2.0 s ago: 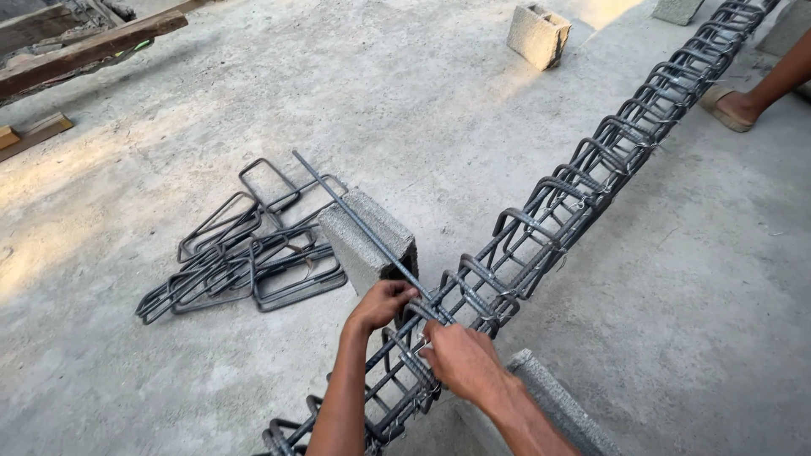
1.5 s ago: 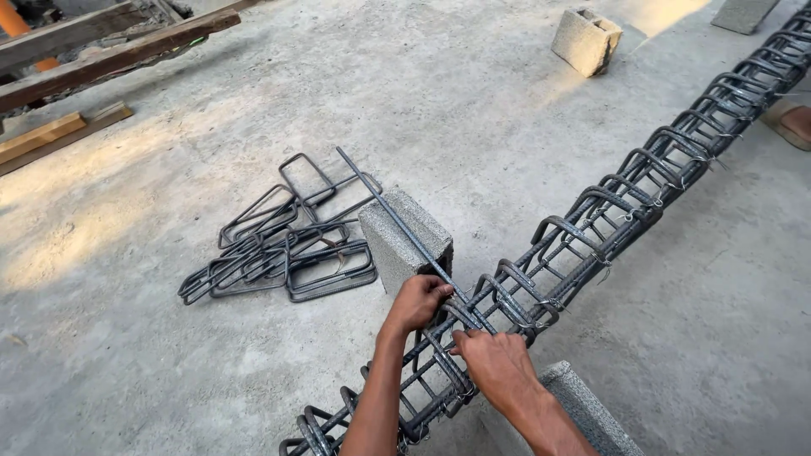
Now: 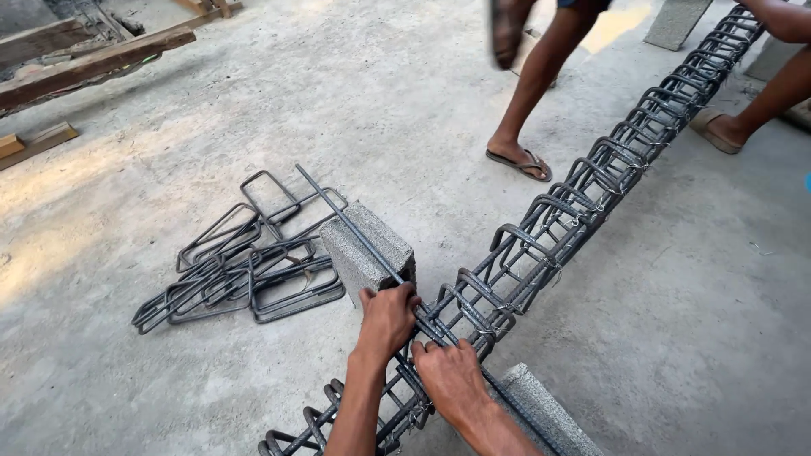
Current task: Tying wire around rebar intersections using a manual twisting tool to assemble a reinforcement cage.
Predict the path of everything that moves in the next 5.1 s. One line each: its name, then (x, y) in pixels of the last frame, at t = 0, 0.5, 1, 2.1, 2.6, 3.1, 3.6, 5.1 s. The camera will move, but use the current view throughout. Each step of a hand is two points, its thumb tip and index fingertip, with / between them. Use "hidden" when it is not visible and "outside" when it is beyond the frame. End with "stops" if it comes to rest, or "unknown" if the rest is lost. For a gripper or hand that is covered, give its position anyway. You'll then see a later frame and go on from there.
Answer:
left hand: (417, 298)/(415, 305) (411, 301)/(400, 322) (404, 309)/(401, 323) (410, 345)/(405, 327) (410, 337)/(409, 326) (403, 336)/(408, 323) (405, 332)/(410, 330) (408, 338)/(415, 337)
right hand: (429, 364)/(422, 356) (428, 349)/(425, 351) (421, 344)/(423, 338) (423, 340)/(426, 317) (422, 336)/(426, 317) (415, 337)/(419, 312) (415, 352)/(416, 316) (415, 347)/(417, 329)

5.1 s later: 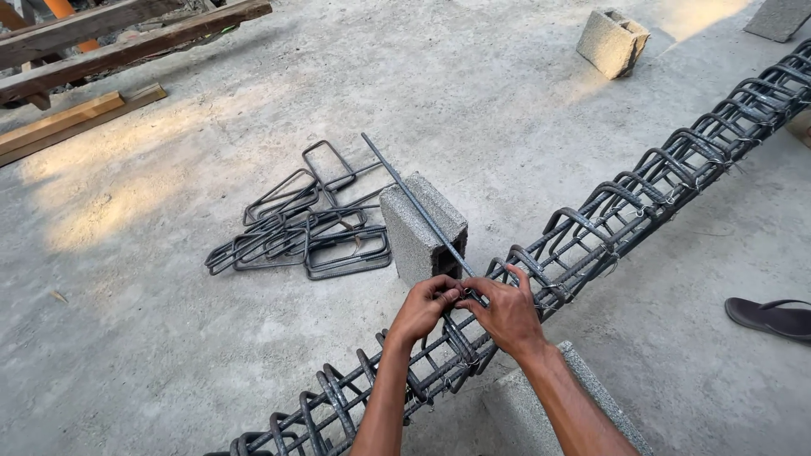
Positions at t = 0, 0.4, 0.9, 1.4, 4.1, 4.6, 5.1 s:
left hand: (455, 294)/(461, 294) (455, 293)/(459, 291) (455, 294)/(458, 294) (458, 293)/(460, 293) (453, 282)/(458, 274) stops

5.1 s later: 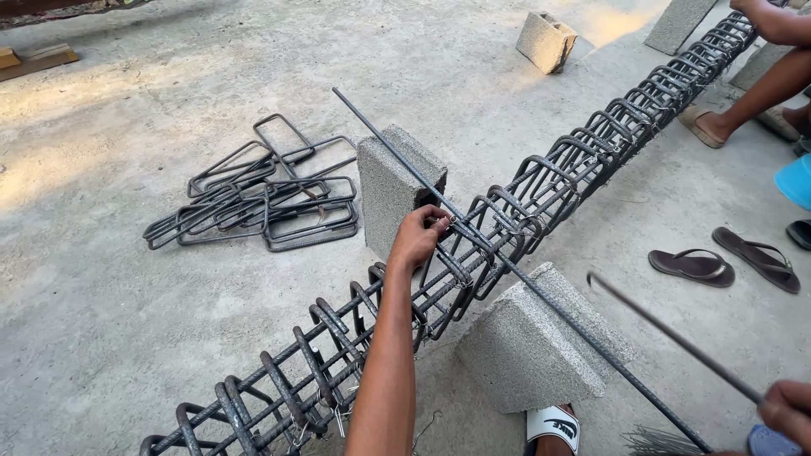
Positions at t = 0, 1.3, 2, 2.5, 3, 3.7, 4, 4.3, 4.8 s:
T-handled metal wire twisting hook: (694, 351) (495, 302) (493, 304) (488, 302) (477, 312) (509, 254) (526, 219) (528, 211) (501, 289)
right hand: (760, 411)/(759, 427) (484, 370)/(508, 375) (481, 389)/(509, 367) (472, 386)/(504, 362) (458, 397)/(482, 365) (525, 299)/(559, 319) (560, 221)/(572, 252) (574, 204)/(580, 237) (499, 338)/(508, 361)

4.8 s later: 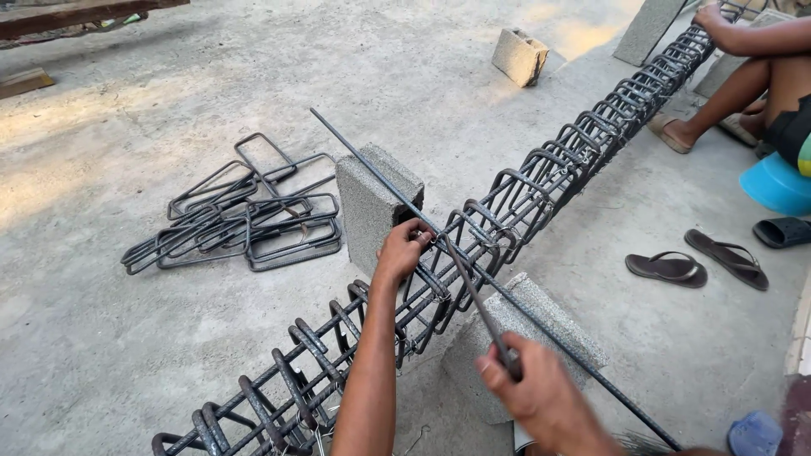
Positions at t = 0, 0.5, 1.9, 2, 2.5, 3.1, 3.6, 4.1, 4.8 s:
T-handled metal wire twisting hook: (479, 304) (448, 326) (437, 329) (444, 322) (452, 314) (438, 323) (454, 306) (467, 292) (470, 316)
right hand: (478, 354)/(489, 377) (418, 393)/(439, 393) (399, 390)/(425, 400) (428, 369)/(434, 379) (493, 333)/(453, 348) (409, 386)/(429, 387) (508, 313)/(463, 335) (554, 299)/(499, 305) (525, 347)/(486, 327)

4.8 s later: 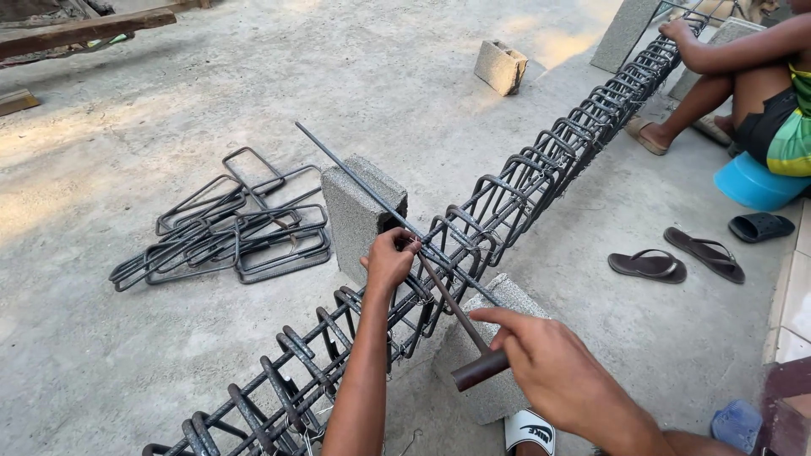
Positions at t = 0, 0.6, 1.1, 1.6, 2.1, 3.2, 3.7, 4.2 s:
T-handled metal wire twisting hook: (456, 313) (446, 316) (445, 318) (468, 271) (470, 304) (470, 310) (463, 310) (459, 313)
left hand: (421, 243)/(418, 239) (419, 227)/(420, 240) (417, 231)/(418, 240) (416, 228)/(419, 245) (423, 238)/(421, 246) (413, 239)/(414, 247) stops
right hand: (509, 340)/(472, 323) (428, 406)/(454, 357) (426, 406)/(457, 384) (496, 283)/(518, 312) (510, 326)/(485, 321) (520, 319)/(480, 319) (506, 359)/(485, 330) (501, 347)/(480, 330)

